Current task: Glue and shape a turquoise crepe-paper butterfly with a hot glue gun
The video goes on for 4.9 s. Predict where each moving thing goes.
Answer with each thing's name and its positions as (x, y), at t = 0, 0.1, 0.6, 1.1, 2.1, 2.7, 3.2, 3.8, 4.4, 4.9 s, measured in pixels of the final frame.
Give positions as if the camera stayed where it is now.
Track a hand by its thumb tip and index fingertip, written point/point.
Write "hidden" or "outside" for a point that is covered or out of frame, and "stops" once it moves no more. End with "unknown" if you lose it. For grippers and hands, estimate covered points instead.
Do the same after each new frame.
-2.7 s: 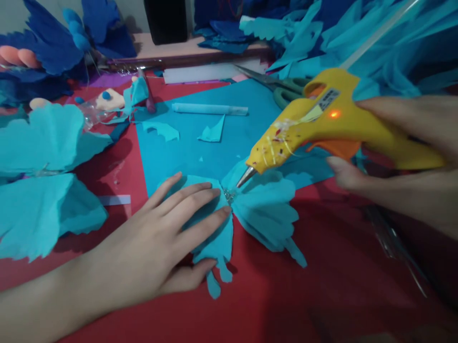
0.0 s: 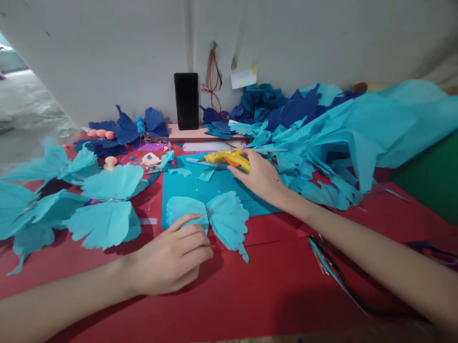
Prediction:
yellow hot glue gun: (229, 158) (227, 152) (221, 151) (222, 153) (226, 160) stops
turquoise crepe-paper butterfly: (209, 215) (208, 214) (206, 216) (206, 214) (209, 214) (206, 211) (204, 207) (199, 191) (198, 199) (200, 197)
left hand: (199, 252)/(212, 260) (198, 253)/(211, 261) (194, 254)/(210, 261) (194, 248)/(209, 253) (192, 220)/(201, 227) (178, 195)/(185, 194) (177, 177)/(179, 170) (186, 189)/(179, 184) (184, 193)/(165, 152) (168, 179)/(166, 154)
right hand: (229, 165)/(238, 154) (227, 161)/(237, 152) (217, 164)/(219, 155) (224, 160)/(227, 155) (226, 211)/(223, 202) (221, 203)/(222, 202) (218, 204)/(216, 195) (216, 189)/(212, 185) (210, 213)/(212, 209) (209, 204)/(208, 210)

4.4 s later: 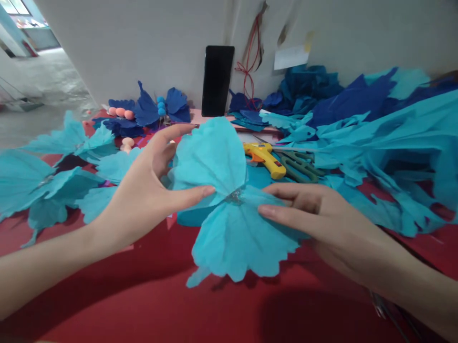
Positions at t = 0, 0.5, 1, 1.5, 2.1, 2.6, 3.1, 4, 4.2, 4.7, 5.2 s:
turquoise crepe-paper butterfly: (235, 196) (233, 193) (227, 199) (227, 202) (221, 229) (225, 225) (226, 217) (230, 204) (229, 208) (227, 216) (227, 203)
left hand: (216, 185)/(196, 129) (199, 164)/(200, 130) (189, 149)/(182, 151) (188, 148)/(182, 141) (193, 182)/(191, 190) (186, 172)/(182, 176) (192, 174)/(174, 190) (195, 170)/(181, 174) (194, 172)/(178, 176) (197, 172)/(178, 182) (197, 164)/(200, 136)
right hand: (253, 218)/(250, 211) (248, 204)/(242, 210) (248, 209)/(239, 214) (246, 208)/(238, 215) (251, 231)/(242, 249) (247, 219)/(243, 225) (248, 214)/(245, 218) (247, 213)/(247, 211) (245, 213)/(245, 212) (242, 220)/(241, 223) (243, 220)/(245, 214)

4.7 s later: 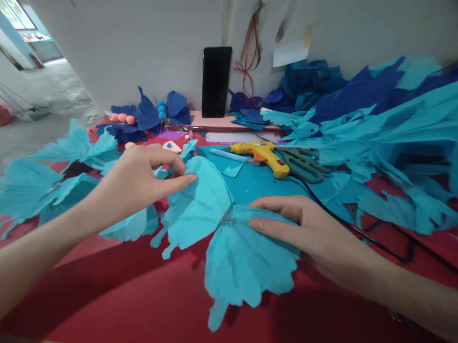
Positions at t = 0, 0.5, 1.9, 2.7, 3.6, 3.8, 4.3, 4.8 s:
turquoise crepe-paper butterfly: (228, 218) (229, 206) (227, 219) (243, 181) (237, 225) (237, 230) (236, 231) (237, 234)
left hand: (198, 175)/(180, 185) (198, 168)/(199, 139) (218, 214)/(226, 212) unknown
right hand: (243, 223)/(244, 225) (245, 222)/(247, 216) (244, 227)/(243, 224) (246, 208)/(244, 194) (241, 218)/(236, 205) (236, 228)/(240, 216) (236, 228)/(243, 225) (236, 229)/(241, 227)

